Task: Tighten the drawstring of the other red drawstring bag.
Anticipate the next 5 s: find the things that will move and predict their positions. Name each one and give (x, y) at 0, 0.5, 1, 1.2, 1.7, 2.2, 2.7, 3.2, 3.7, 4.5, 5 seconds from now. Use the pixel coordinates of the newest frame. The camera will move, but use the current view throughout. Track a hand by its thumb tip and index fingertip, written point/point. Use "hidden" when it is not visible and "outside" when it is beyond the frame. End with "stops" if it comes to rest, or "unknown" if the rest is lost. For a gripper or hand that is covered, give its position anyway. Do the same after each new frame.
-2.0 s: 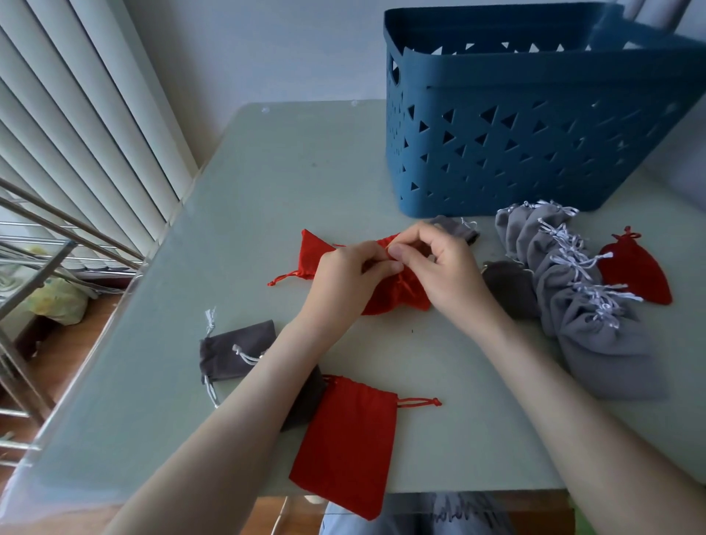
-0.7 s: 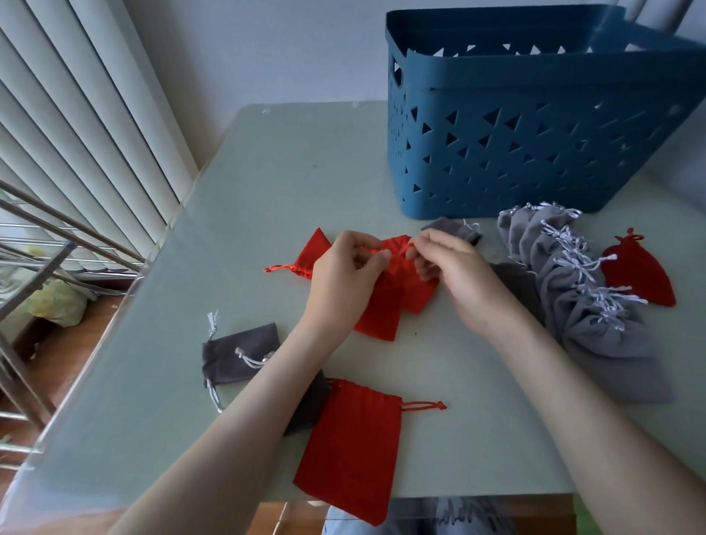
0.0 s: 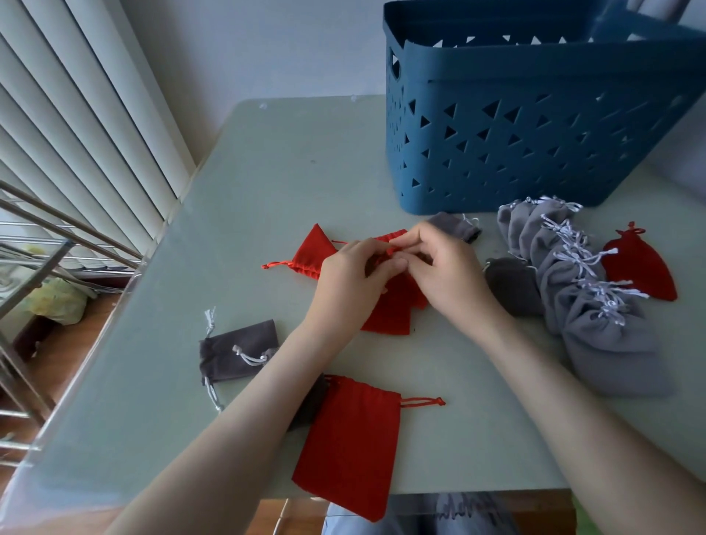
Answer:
red drawstring bag: (388, 303) (394, 301) (386, 297) (408, 293) (402, 301) (401, 312) (398, 306) (389, 299) (395, 295) (389, 281) (387, 279)
left hand: (397, 254)/(397, 251) (382, 242)/(391, 256) (383, 237)/(391, 252) (386, 239)/(398, 249) (393, 262)/(400, 261) (388, 265)/(388, 270) (373, 267)/(376, 260) (379, 247)/(383, 242) (383, 241)/(375, 231) (379, 235)/(376, 239) (364, 230)/(362, 252)
right hand: (395, 252)/(390, 246) (396, 244)/(395, 239) (388, 255)/(391, 260) (396, 256)/(385, 251) (400, 258)/(401, 262) (392, 265)/(393, 264) (387, 262)/(383, 262) (394, 248)/(386, 237) (394, 239)/(388, 236) (393, 238)/(391, 242) (409, 233)/(410, 240)

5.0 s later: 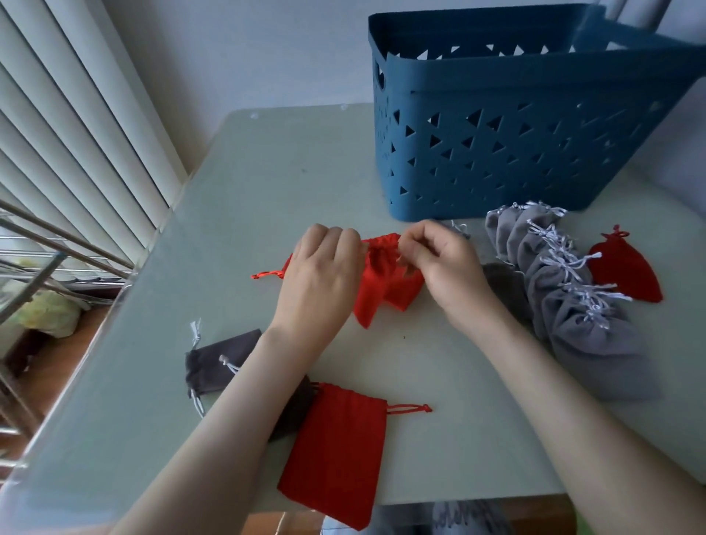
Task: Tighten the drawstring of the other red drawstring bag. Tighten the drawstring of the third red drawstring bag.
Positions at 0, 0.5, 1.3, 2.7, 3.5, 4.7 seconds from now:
red drawstring bag: (372, 289) (424, 294) (628, 280) (632, 288) stops
red drawstring bag: (403, 288) (403, 288) (403, 288) (369, 268) (373, 271) (380, 311)
left hand: (350, 239)/(349, 261) (396, 230)/(387, 245) (490, 264)/(489, 239) (341, 231)/(364, 240) (334, 221)/(350, 236) (360, 241)/(361, 278)
right hand: (396, 241)/(397, 248) (397, 240)/(401, 217) (611, 275)/(620, 246) (370, 244)/(360, 239) (400, 222)/(392, 235) (367, 262)/(351, 244)

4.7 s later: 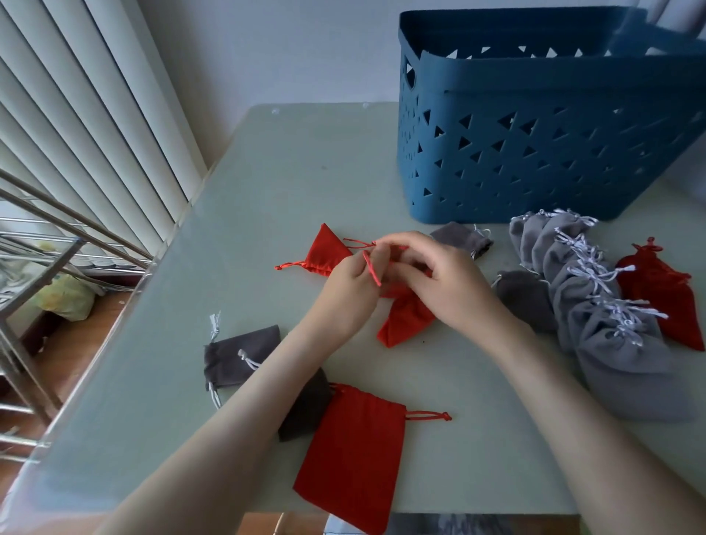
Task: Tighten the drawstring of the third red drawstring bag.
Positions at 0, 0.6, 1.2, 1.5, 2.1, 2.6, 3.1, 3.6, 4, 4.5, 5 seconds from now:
red drawstring bag: (406, 314) (393, 300) (419, 307) (407, 323) (394, 322) (409, 271) (424, 315) (406, 301) (415, 307) (398, 295) (390, 288)
left hand: (384, 242)/(385, 280) (378, 244)/(382, 263) (389, 265)/(396, 260) (375, 266)/(377, 259) (370, 262)/(383, 257) (358, 228)/(374, 259) (360, 218)/(372, 223) (392, 255)/(395, 263) (401, 259)/(411, 273) (399, 250)/(403, 260) (396, 241)/(400, 254)
right hand: (390, 263)/(374, 245) (383, 269)/(406, 220) (407, 252)/(411, 233) (398, 255)/(385, 250) (402, 248)/(401, 261) (438, 231)/(433, 236) (394, 259)/(392, 262) (392, 252)/(396, 242) (397, 248)/(399, 246) (394, 246)/(376, 242) (394, 256)/(390, 264)

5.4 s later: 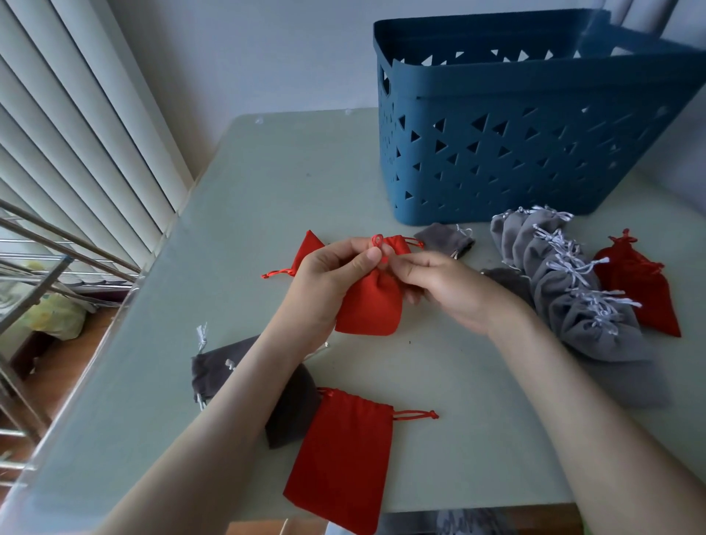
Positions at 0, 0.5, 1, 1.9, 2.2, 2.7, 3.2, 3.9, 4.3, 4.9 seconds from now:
red drawstring bag: (371, 302) (365, 306) (359, 299) (369, 307) (371, 309) (374, 315) (363, 324) (376, 306) (377, 310) (382, 321)
left hand: (380, 252)/(390, 265) (376, 252)/(382, 274) (362, 244)/(367, 258) (367, 250)/(379, 259) (371, 251)/(381, 267) (375, 249)/(370, 271) (370, 259)/(377, 278) (377, 250)/(378, 259) (372, 272)/(368, 277) (367, 282)/(364, 284)
right hand: (382, 257)/(381, 286) (396, 243)/(408, 266) (384, 261)/(399, 292) (378, 258)/(369, 250) (379, 256)/(368, 243) (378, 256)/(381, 255) (369, 273)/(364, 267) (384, 256)/(384, 265) (374, 277)/(376, 281) (375, 279)/(378, 286)

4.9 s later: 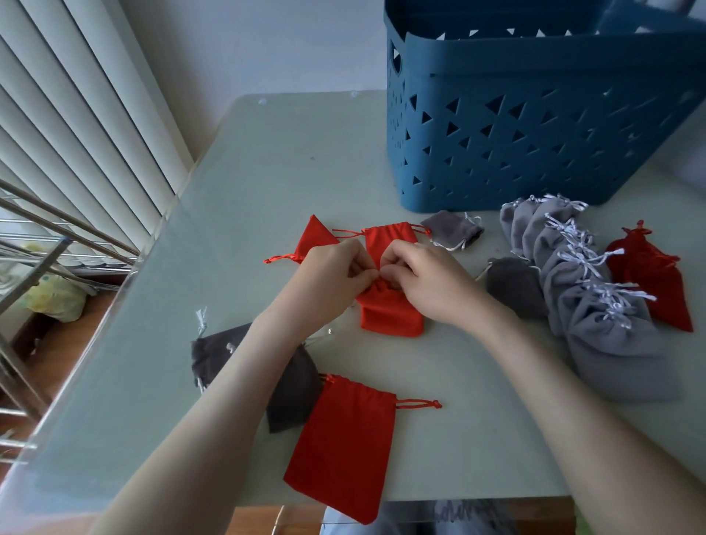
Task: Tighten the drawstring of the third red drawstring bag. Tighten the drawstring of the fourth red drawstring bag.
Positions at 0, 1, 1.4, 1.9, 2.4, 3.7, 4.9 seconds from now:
red drawstring bag: (388, 309) (384, 298) (380, 294) (383, 276) (476, 266) (677, 316) (677, 316)
red drawstring bag: (344, 445) (344, 445) (344, 445) (344, 445) (344, 445) (344, 445) (380, 303)
left hand: (373, 269)/(370, 272) (378, 244)/(376, 253) (387, 246)/(374, 256) (374, 234)/(360, 246) (466, 188)/(444, 214) (471, 327)/(473, 324) (354, 235)/(339, 270)
right hand: (381, 266)/(383, 273) (389, 240)/(391, 251) (390, 245)/(395, 252) (408, 235)/(406, 242) (463, 234)/(459, 206) (531, 275)/(513, 238) (403, 257)/(390, 261)

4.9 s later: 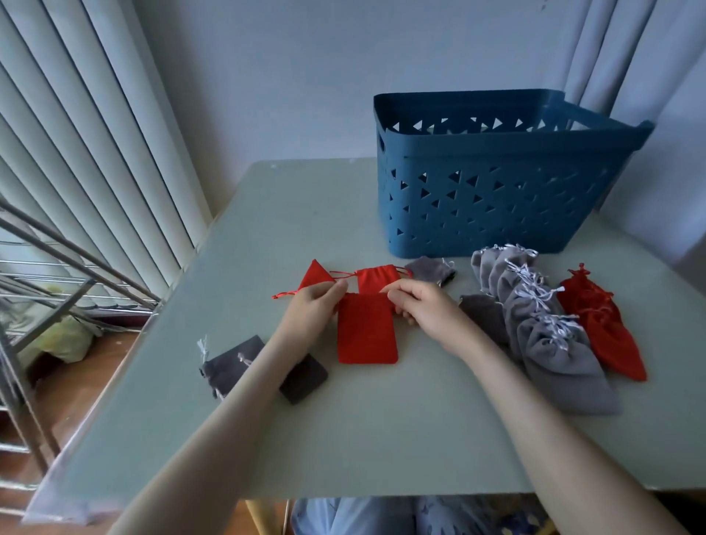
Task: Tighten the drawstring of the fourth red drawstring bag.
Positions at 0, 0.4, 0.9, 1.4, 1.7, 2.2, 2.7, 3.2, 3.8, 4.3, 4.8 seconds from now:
red drawstring bag: (366, 328) (363, 301) (392, 336) (380, 357) (383, 352) (387, 347) (389, 345) (378, 353) (378, 328) (373, 315) (393, 352)
left hand: (347, 274)/(334, 302) (319, 253)/(316, 280) (370, 300)/(377, 307) (385, 292)/(388, 318) (370, 287)/(379, 307) (362, 280)/(368, 294) (365, 306)/(361, 301) (363, 302)/(356, 295) (350, 272)/(360, 286) (336, 271)/(346, 288) (362, 282)/(362, 283)
right hand: (388, 294)/(377, 296) (408, 276)/(407, 293) (370, 303)/(366, 301) (377, 276)/(375, 266) (374, 293)/(373, 295) (368, 307)/(366, 290) (374, 307)/(373, 290) (366, 306)/(360, 303) (387, 287)/(385, 293) (397, 280)/(391, 274) (360, 311)/(362, 311)

